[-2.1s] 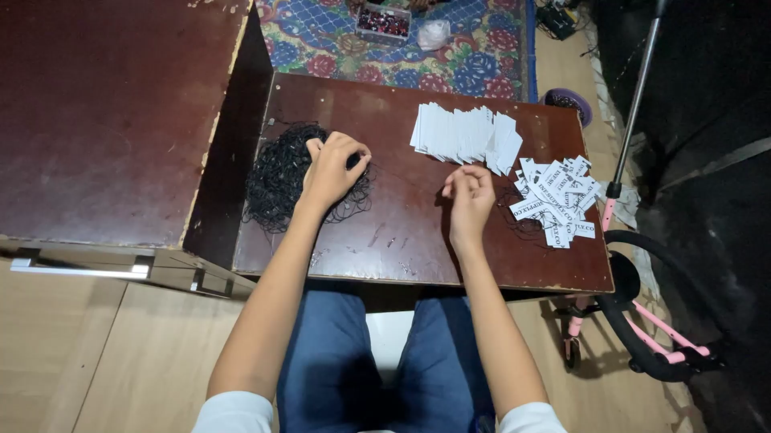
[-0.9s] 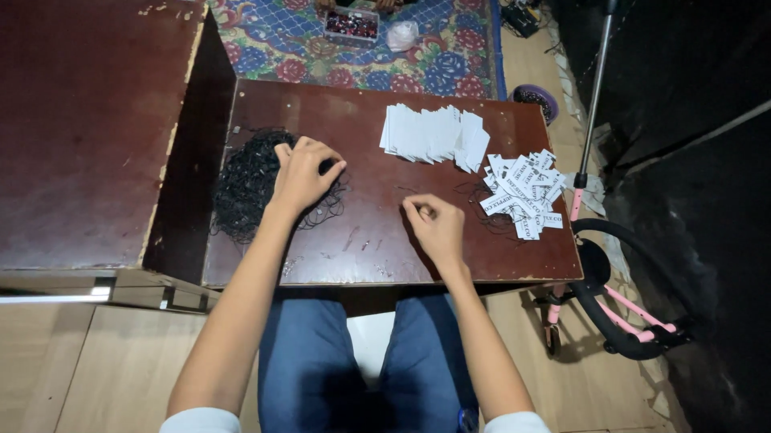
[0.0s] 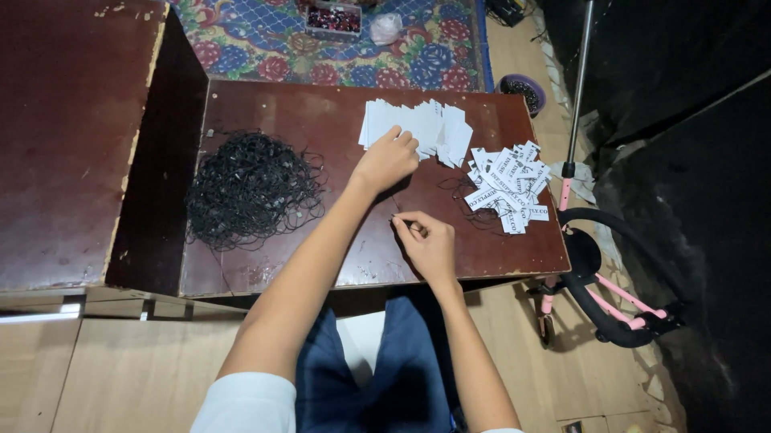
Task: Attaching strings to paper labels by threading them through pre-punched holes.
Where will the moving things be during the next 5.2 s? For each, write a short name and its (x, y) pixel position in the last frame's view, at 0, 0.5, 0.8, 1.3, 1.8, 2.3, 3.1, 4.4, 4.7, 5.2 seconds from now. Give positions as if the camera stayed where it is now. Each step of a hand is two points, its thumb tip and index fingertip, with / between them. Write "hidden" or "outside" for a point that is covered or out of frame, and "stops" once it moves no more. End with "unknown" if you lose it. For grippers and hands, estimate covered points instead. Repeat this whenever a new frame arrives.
white paper label: hidden hidden hidden (403, 137) (363, 171) (364, 194) (360, 197) (394, 180) (408, 183) (491, 183)
black string: (395, 207) (394, 208) (393, 208) (391, 207) (390, 206) (384, 192) (380, 190) (366, 192) (374, 186) (464, 187)
left hand: (402, 158)/(407, 159) (405, 158)/(411, 159) (405, 158)/(409, 160) (408, 151)/(410, 149) (361, 154)/(352, 156) (378, 193)/(378, 180) (377, 191)/(379, 189) (300, 167)/(303, 165) (329, 188)/(331, 187) (306, 190)/(301, 175)
right hand: (398, 223)/(396, 219) (397, 223)/(394, 219) (396, 223)/(394, 219) (395, 222)/(394, 220) (392, 221)/(393, 217) (385, 195)/(383, 189) (379, 199)/(383, 181) (421, 188)/(421, 191) (430, 184)/(432, 185) (509, 163)/(507, 157)

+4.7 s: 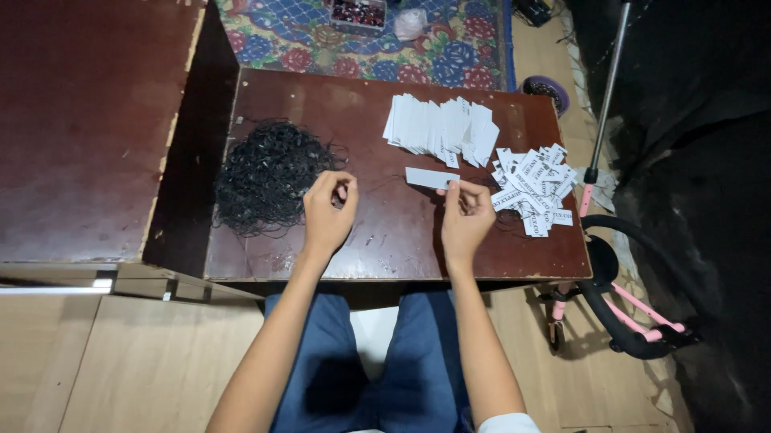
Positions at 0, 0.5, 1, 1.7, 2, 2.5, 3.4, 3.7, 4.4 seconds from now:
white paper label: (431, 179) (515, 183) stops
black string: (398, 180) (487, 186) hidden hidden hidden hidden hidden hidden hidden
black string: hidden hidden hidden (337, 184) (346, 188) (370, 187) (402, 198) (376, 202) (400, 203)
left hand: (352, 181)/(354, 180) (329, 181)/(325, 166) (329, 179)/(328, 174) (327, 179)/(326, 178) (323, 179)/(324, 178) (328, 189)/(344, 172) (353, 189)/(357, 187) (362, 199)/(366, 198) (392, 184)/(391, 182)
right hand: (454, 182)/(456, 183) (534, 165)/(534, 158) (540, 173)/(542, 164) (344, 188)/(344, 183) (360, 190)/(364, 186) (401, 189)/(393, 183) (455, 191)/(452, 187) (402, 209)/(394, 185) (383, 212)/(383, 209)

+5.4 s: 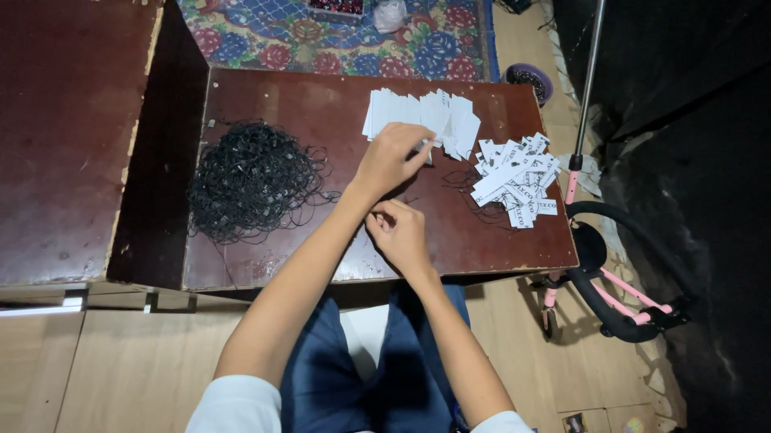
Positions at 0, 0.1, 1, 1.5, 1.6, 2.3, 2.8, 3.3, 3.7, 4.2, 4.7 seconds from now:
white paper label: (424, 143) (410, 136) (362, 212) (360, 214) (359, 218) (348, 219) (362, 221) (390, 204) (432, 178) (496, 164) (509, 180)
black string: (392, 202) (391, 202) (387, 197) (384, 198) (384, 197) (376, 196) (378, 198) (382, 180) (391, 177) (432, 176) hidden
left hand: (433, 146)/(435, 141) (423, 130)/(424, 125) (375, 197)/(380, 188) (375, 192)/(383, 193) (376, 197)/(383, 191) (372, 189)/(376, 185) (348, 166)/(353, 163) (343, 149)/(347, 150) (351, 155)/(354, 155) (377, 179)/(380, 176) (375, 175)/(375, 177)
right hand: (371, 215)/(368, 213) (369, 216)/(367, 213) (389, 200)/(389, 196) (385, 202)/(385, 197) (385, 201)/(385, 196) (378, 202)/(382, 193) (400, 223)/(405, 217) (423, 214)/(426, 216) (455, 191)/(458, 193) (519, 156)/(528, 151) (542, 166)/(542, 170)

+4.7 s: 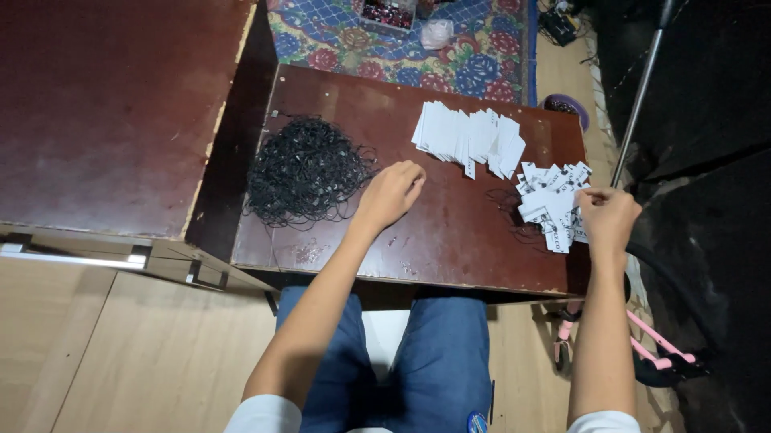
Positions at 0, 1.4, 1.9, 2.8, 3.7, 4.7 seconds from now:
black string: hidden (400, 149) (448, 161) (483, 187) (467, 209) (437, 187)
left hand: (420, 181)/(420, 182) (394, 161)/(395, 135) (409, 162)/(412, 158) (385, 169)/(392, 123) (470, 171)/(472, 167) (421, 166)/(436, 165)
right hand: (582, 194)/(581, 197) (416, 145)/(410, 146) (494, 162)/(489, 161) (500, 184)/(497, 183) (473, 215)/(469, 202) (443, 193)/(439, 188)

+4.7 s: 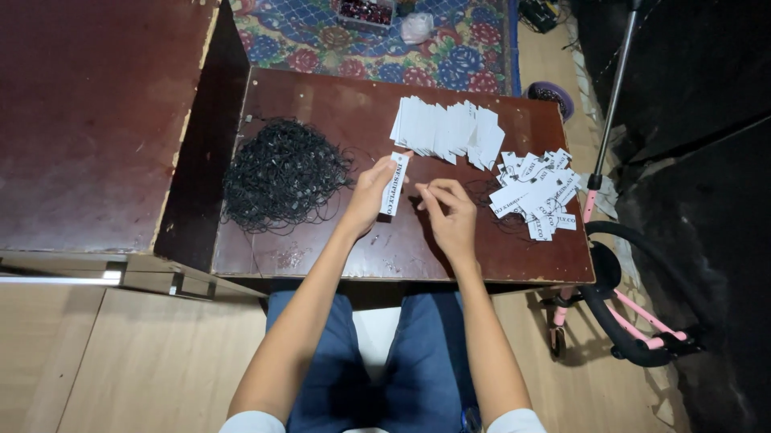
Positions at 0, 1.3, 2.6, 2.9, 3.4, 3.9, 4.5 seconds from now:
white paper label: (393, 184) (414, 199) (405, 210) (398, 213) (390, 210) (393, 210) (421, 221)
black string: (416, 185) (431, 197) (426, 195) (425, 197) (417, 197) stops
left hand: (398, 165)/(413, 164) (425, 194)/(430, 187) (423, 198)/(425, 191) (420, 198)/(422, 190) (414, 197)/(419, 192) (396, 169)/(403, 170) (382, 156)/(389, 158)
right hand: (422, 191)/(417, 186) (426, 196)/(417, 205) (423, 202)/(420, 214) (422, 204)/(414, 211) (414, 200)/(416, 199) (418, 210)/(421, 206) (450, 231)/(454, 232)

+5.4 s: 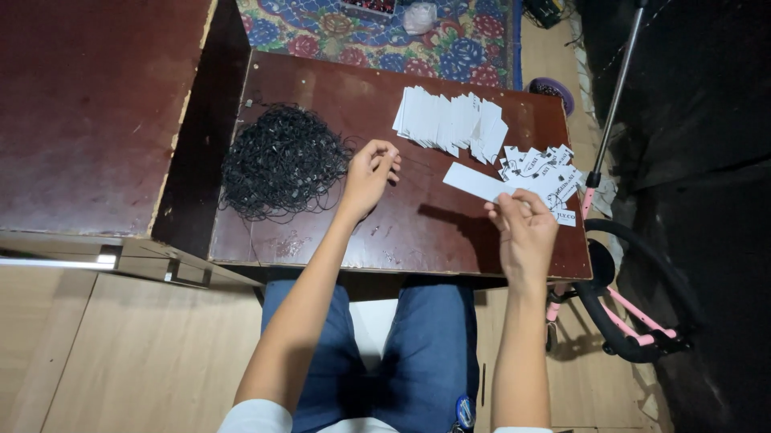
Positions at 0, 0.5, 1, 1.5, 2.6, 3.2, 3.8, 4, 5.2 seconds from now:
white paper label: (478, 184) (511, 175) (524, 180) stops
black string: (428, 166) (457, 191) hidden hidden hidden hidden hidden hidden hidden
black string: hidden hidden hidden hidden (357, 151) (382, 125) (370, 148) (378, 160) (412, 194)
left hand: (393, 151)/(398, 152) (422, 187)/(424, 185) (426, 199)/(423, 198) (401, 180)/(400, 180) (351, 159)/(347, 125) (357, 154)/(354, 153) (378, 177)/(367, 140) (370, 172)/(369, 170) (441, 152)/(449, 155)
right hand: (502, 195)/(510, 193) (528, 171)/(544, 166) (532, 163)/(540, 146) (533, 163)/(532, 157) (361, 154)/(363, 151) (421, 99)/(416, 103) (383, 132)/(381, 135) (397, 138)/(396, 141) (428, 173)/(431, 168)

